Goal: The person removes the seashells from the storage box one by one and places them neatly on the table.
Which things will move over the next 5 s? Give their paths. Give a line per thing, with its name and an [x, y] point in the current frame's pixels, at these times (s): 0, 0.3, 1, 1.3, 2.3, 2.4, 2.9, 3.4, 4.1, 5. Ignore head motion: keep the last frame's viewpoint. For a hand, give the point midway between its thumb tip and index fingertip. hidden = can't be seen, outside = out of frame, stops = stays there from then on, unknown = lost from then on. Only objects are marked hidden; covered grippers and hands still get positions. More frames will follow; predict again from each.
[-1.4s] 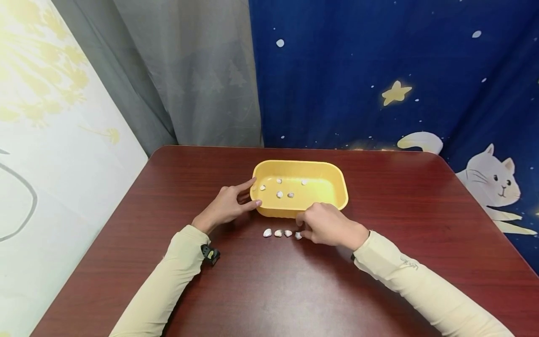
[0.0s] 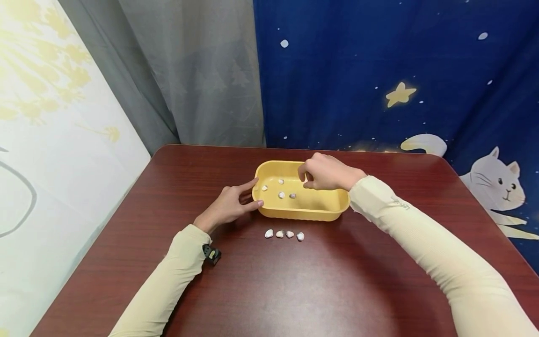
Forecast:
small white seashell: [306, 183] [306, 183] hidden hidden hidden hidden hidden hidden [306, 193] [311, 219]
right hand: [300, 185] [299, 179] [303, 181] [303, 178] [301, 179] [301, 179] [305, 176] [305, 182] [302, 197] [307, 221]

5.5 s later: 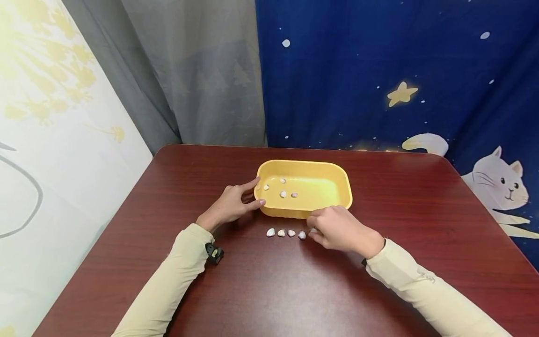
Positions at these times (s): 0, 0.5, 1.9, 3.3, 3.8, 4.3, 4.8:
right hand: [312, 234] [308, 239] [306, 225] [281, 193] stops

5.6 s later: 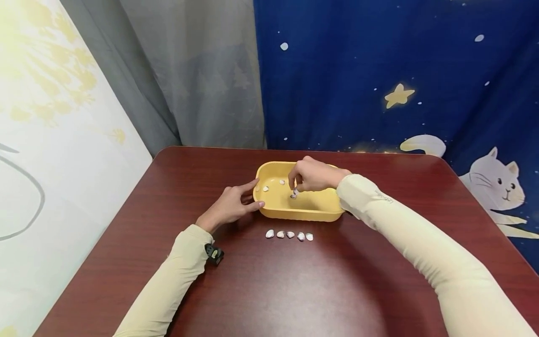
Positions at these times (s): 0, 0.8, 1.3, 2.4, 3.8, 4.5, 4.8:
round white seashell: [296, 192] [293, 208] [283, 225] [269, 244] stops
right hand: [289, 191] [287, 208] [276, 223] [265, 242] [280, 198] [289, 192] [289, 196]

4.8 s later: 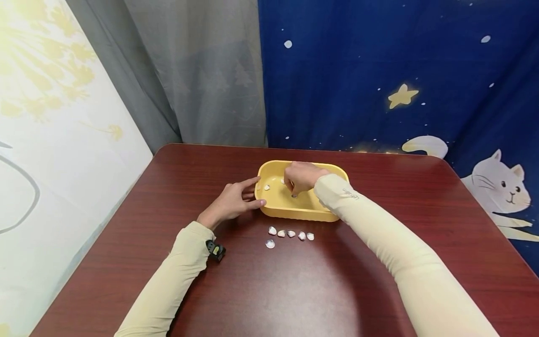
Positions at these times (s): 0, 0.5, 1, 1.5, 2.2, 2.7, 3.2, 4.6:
purple-grey seashell: [294, 196] [295, 196] [296, 195] [296, 189] [296, 194] [295, 208] [286, 230] [281, 244]
right hand: [291, 196] [294, 195] [292, 194] [292, 189] [290, 195] [290, 207] [279, 228] [276, 241]

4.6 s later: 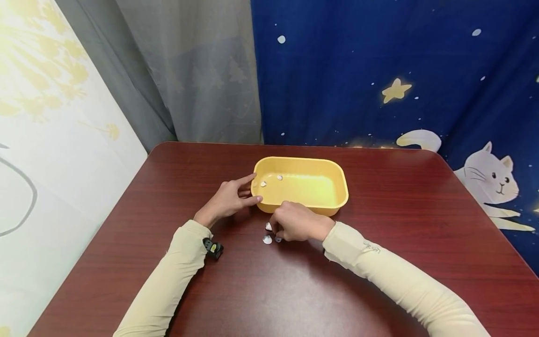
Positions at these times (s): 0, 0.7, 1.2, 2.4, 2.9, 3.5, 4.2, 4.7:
small pale seashell: [280, 177] [280, 177] hidden hidden hidden [280, 170] [291, 189] [288, 217]
right hand: [273, 236] [275, 210] [276, 185] [275, 172] [273, 179] [278, 178] [285, 190] [282, 217]

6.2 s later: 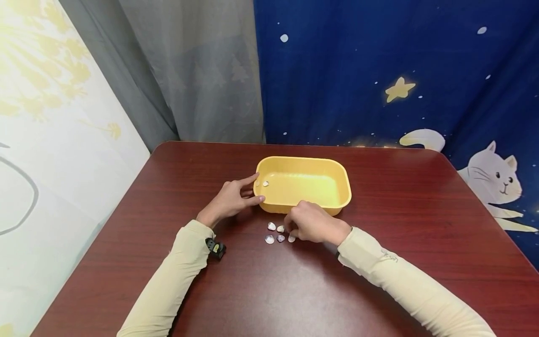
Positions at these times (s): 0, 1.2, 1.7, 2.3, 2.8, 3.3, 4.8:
cream white seashell: [265, 183] [265, 183] [265, 183] [267, 182] [269, 181] [276, 176] [302, 230]
right hand: [286, 235] [275, 189] [265, 183] [262, 182] [266, 184] [274, 182] [297, 228]

